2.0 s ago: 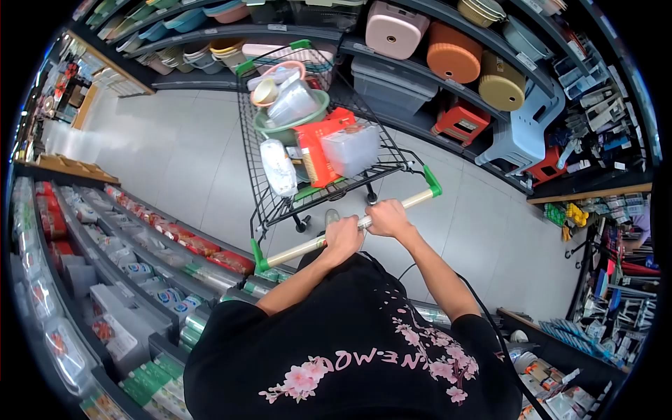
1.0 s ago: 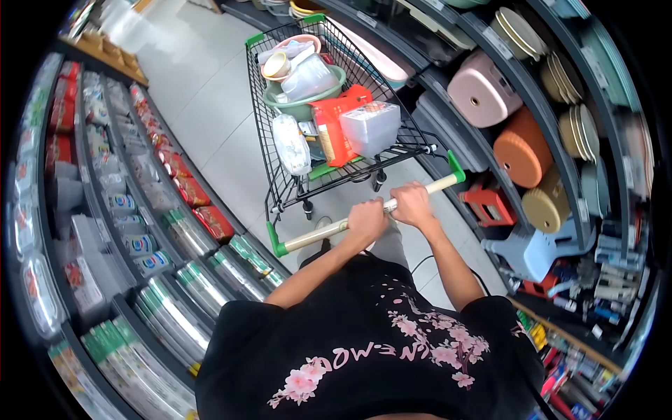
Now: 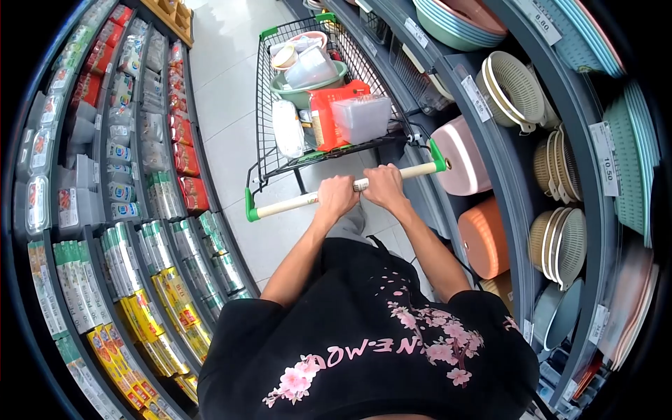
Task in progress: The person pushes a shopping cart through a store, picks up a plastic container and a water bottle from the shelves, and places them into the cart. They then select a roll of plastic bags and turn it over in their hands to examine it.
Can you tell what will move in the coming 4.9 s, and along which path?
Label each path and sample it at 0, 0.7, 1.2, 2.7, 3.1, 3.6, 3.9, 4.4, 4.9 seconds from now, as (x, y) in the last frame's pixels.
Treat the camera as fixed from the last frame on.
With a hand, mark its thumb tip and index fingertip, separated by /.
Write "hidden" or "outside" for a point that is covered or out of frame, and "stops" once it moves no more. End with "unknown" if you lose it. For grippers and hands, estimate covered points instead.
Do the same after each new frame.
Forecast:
left hand: (357, 188)/(350, 188) (374, 236)/(322, 167) unknown
right hand: (370, 186)/(371, 182) (379, 222)/(343, 147) (469, 301)/(355, 284) outside outside unknown

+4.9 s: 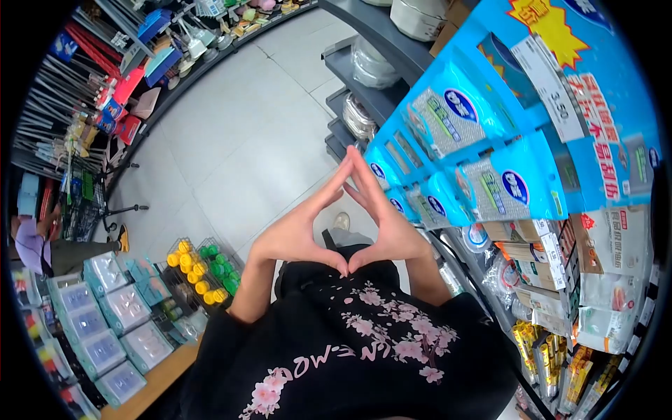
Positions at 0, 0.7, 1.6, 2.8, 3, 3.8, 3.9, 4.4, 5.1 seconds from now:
left hand: (348, 276)/(355, 163) (238, 151)/(298, 61) (205, 48)/(277, 3) outside outside outside outside unknown
right hand: (350, 275)/(361, 152) (251, 145)/(318, 63) (205, 42)/(280, 3) outside outside outside outside outside unknown

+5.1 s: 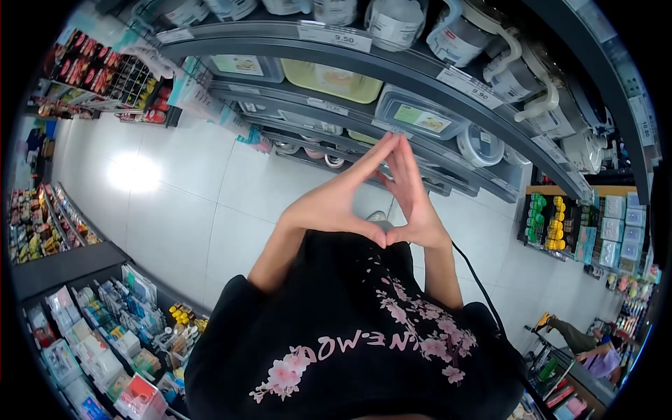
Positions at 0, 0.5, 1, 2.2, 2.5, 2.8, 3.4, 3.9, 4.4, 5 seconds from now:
left hand: (381, 246)/(394, 138) (384, 255)/(388, 134) (387, 253)/(383, 136) (398, 256)/(398, 150) (394, 256)/(392, 145) (393, 255)/(389, 145) (275, 226)/(300, 129) (207, 204)/(248, 119) (214, 209)/(252, 120) unknown

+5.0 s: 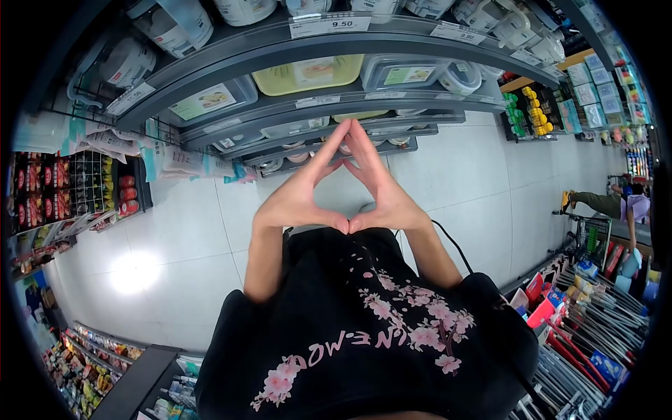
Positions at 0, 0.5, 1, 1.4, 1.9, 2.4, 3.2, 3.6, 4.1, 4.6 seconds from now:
right hand: (351, 235)/(359, 123) (402, 224)/(391, 113) (440, 209)/(423, 115) (433, 214)/(411, 116) unknown

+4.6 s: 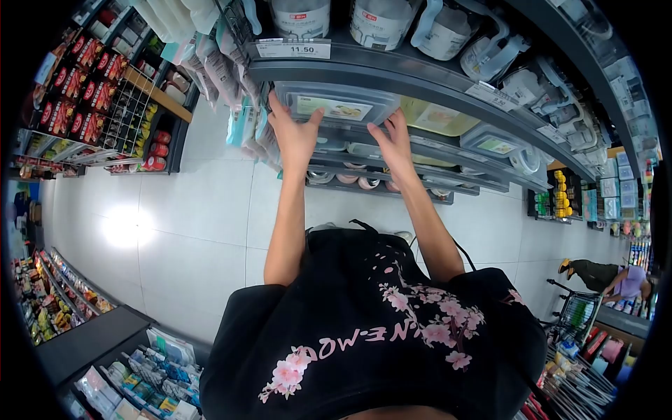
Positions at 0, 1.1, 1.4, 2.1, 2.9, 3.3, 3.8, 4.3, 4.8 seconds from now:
clear rectangular plastic food container: (334, 107) (345, 147) (355, 167) (357, 173) (416, 179) (451, 206) (449, 216) (448, 226) (427, 237)
left hand: (324, 113)/(274, 93) (328, 197)/(256, 170) (325, 224)/(251, 166) (316, 220)/(267, 184) (378, 211)/(342, 189) (435, 213)/(411, 195) (434, 221)/(412, 208) (437, 231)/(414, 219) (410, 243)/(388, 229)
right hand: (370, 127)/(392, 102) (398, 188)/(422, 154) (410, 212)/(448, 154) (407, 223)/(445, 161) (479, 210)/(494, 174) (510, 222)/(506, 203) (504, 217)/(500, 200) (502, 217)/(496, 201) (486, 237)/(483, 218)

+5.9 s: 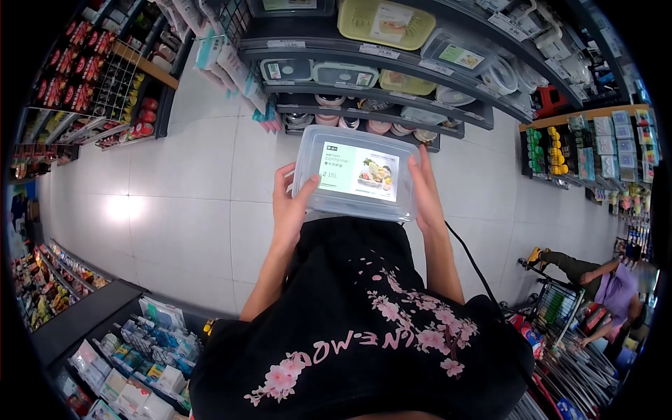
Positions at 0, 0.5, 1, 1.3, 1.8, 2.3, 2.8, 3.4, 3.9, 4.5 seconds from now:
clear rectangular plastic food container: (358, 173) (341, 158) (368, 140) (390, 128) (450, 96) (502, 88) (509, 86) (487, 63) (435, 37) (439, 26)
left hand: (318, 176)/(301, 165) (288, 163)/(275, 156) (313, 137)/(300, 129) (328, 121)/(314, 111) (394, 90)/(368, 70) (460, 67)/(435, 49) (465, 62)/(449, 49) (439, 53)/(416, 42) (389, 20)/(362, 16) (395, 13)/outside
right hand: (415, 158)/(424, 147) (401, 148)/(414, 130) unknown

